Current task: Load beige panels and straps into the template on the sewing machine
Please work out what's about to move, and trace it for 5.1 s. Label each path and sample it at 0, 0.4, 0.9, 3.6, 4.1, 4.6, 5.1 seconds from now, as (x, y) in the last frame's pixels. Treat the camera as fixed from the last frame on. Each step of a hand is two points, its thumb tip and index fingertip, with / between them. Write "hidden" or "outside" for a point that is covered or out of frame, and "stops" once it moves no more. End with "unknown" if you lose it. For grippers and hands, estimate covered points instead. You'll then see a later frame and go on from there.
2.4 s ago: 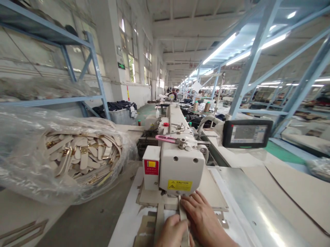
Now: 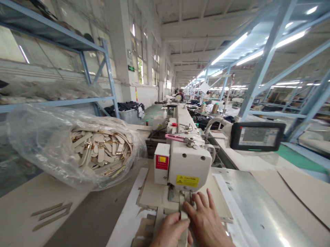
beige panel: (309, 198) (309, 198) (309, 198) (246, 184) (219, 201) (201, 194) (207, 189)
left hand: (192, 218)/(189, 227) (193, 215)/(190, 221) (183, 243)/(187, 219) unknown
right hand: (186, 213)/(184, 205) (194, 210)/(184, 204) (203, 229)/(188, 208) (222, 207)/(212, 204) (180, 217)/(177, 223) (211, 229)/(202, 212) (224, 211)/(214, 196)

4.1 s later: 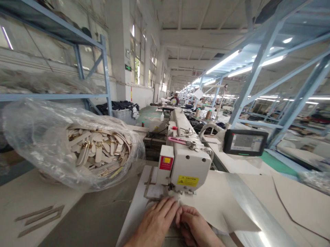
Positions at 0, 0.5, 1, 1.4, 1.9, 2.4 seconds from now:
beige panel: (217, 199) (199, 193) (204, 189) (206, 189) (205, 190) (203, 191)
left hand: (162, 216)/(177, 201) (152, 199)/(159, 193) (151, 199)/(164, 189) (159, 205)/(166, 192) (158, 208)/(158, 193) (155, 206)/(158, 193)
right hand: (179, 215)/(177, 222) (208, 225)/(199, 211) (217, 210)/(208, 197) (211, 216)/(205, 198) (210, 217)/(211, 201) (209, 215)/(205, 198)

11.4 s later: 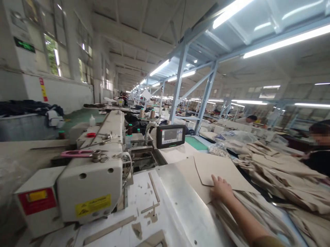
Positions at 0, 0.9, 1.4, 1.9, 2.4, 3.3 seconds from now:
beige panel: (221, 172) (214, 176) (167, 176) (165, 175) (148, 194) (135, 200)
right hand: (215, 188)/(213, 175) (216, 179)/(214, 184) (154, 197)/(151, 205) (160, 198)/(156, 207) (121, 229)/(124, 227) (142, 222)/(139, 208)

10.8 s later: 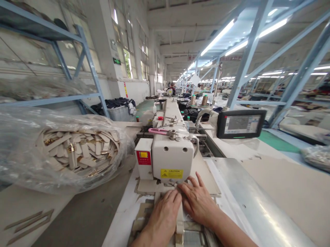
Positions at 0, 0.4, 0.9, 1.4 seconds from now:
beige strap with gold buckle: (180, 218) (179, 221) (173, 220) (176, 219)
left hand: (171, 205)/(182, 194) (170, 207)/(179, 199) (167, 211)/(175, 198) (166, 212)/(177, 197)
right hand: (185, 198)/(178, 189) (180, 205)/(175, 193) (178, 204)/(171, 193) (191, 203)/(180, 188)

